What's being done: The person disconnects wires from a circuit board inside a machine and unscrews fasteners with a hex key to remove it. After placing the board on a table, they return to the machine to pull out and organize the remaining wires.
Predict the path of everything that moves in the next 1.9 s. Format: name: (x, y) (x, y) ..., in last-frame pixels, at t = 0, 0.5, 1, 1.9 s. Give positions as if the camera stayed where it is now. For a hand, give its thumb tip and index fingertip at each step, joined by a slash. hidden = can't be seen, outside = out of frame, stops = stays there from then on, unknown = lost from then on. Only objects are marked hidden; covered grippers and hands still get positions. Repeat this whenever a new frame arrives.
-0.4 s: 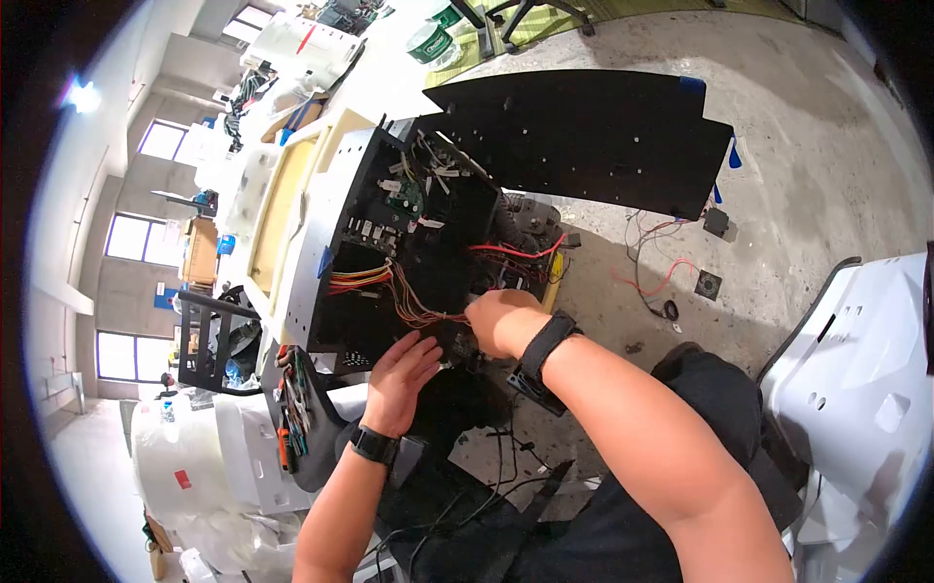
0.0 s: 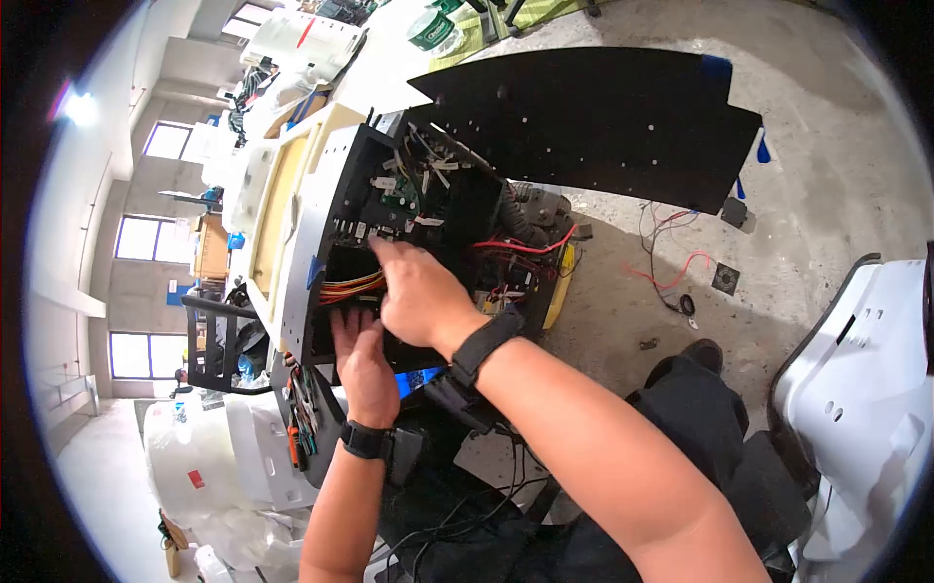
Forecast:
yellow and red wires with white connector: (352, 286) (342, 320) (331, 362) (325, 358)
multicolored wire harness: (408, 296) (402, 273) (408, 276) (409, 292)
left hand: (377, 330)/(344, 297) (354, 320)/(352, 292) (311, 334)/(329, 331) (305, 331)/(322, 307)
right hand: (392, 289)/(378, 246) (394, 334)/(381, 327) (414, 311)/(409, 304) (430, 305)/(425, 307)

